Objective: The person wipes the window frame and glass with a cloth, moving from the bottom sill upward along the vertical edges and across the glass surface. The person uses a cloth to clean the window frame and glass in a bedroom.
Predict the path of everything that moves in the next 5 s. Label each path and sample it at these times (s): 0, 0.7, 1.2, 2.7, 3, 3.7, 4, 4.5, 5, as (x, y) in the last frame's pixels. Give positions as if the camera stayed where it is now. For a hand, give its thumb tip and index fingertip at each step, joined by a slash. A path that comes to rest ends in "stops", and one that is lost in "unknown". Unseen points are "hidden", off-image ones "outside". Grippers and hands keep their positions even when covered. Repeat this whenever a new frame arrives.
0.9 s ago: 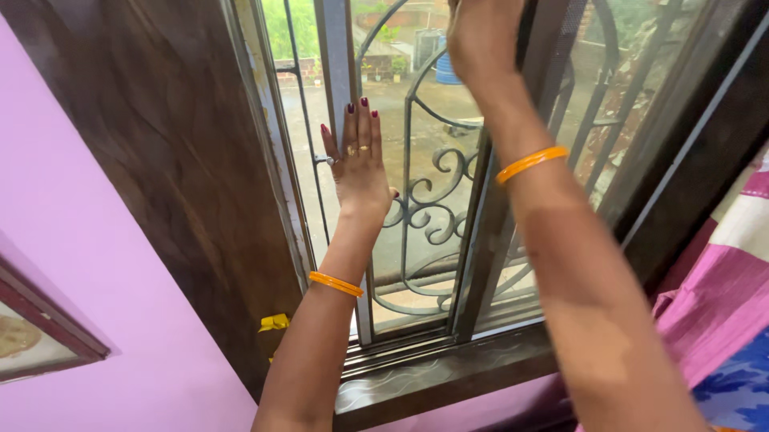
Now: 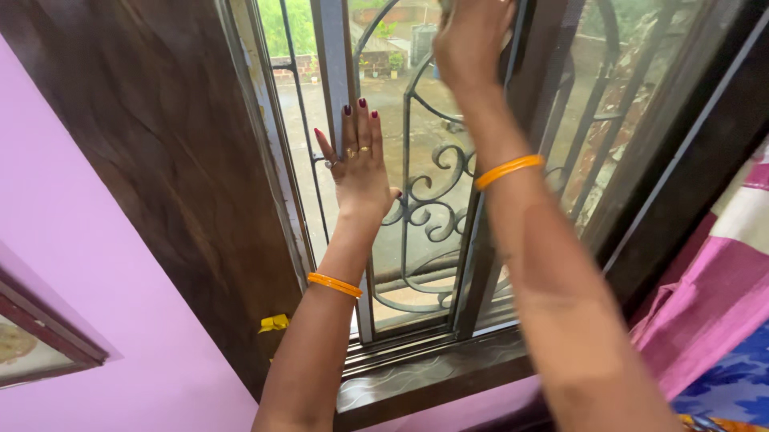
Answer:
crumpled beige cloth: (445, 17) (428, 140) hidden hidden (332, 29) (341, 197) (373, 280) (363, 146) (394, 79)
sliding glass window panel: (415, 168) (415, 168) (415, 168) (415, 168) (415, 168) (415, 168) (415, 168) (402, 192) (406, 201)
left hand: (398, 194)/(369, 111) (398, 195)/(371, 113) (400, 195)/(371, 114) (396, 193)/(370, 113) (393, 188)/(369, 118) (388, 297)/(350, 257) (368, 326)/(332, 289) (388, 275)/(335, 250) (397, 274)/(347, 246)
right hand: (450, 14)/outside (442, 151)/(417, 141) unknown

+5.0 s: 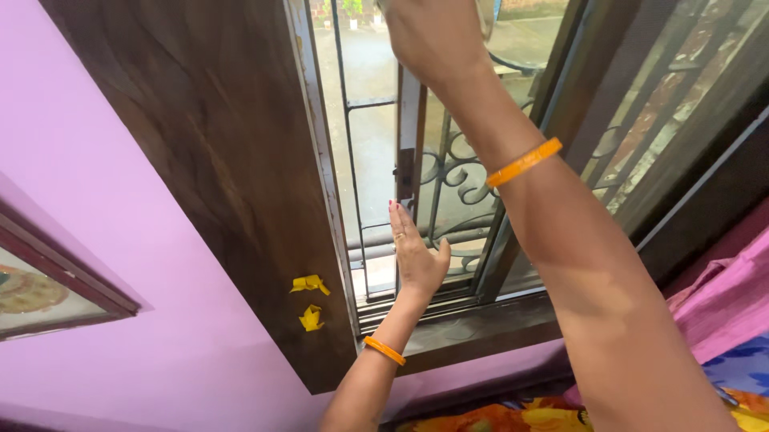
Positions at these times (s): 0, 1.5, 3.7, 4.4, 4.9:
crumpled beige cloth: (481, 14) (414, 284) hidden (464, 225) (485, 50)
left hand: (444, 239)/(394, 205) (399, 302)/(384, 268) (420, 267)/(423, 230) (432, 263)/(424, 230) (431, 253)/(426, 214)
right hand: (402, 16)/(395, 15) (425, 286)/(410, 281) (532, 66)/(537, 30) (465, 239)/(468, 227) (512, 66)/(493, 39)

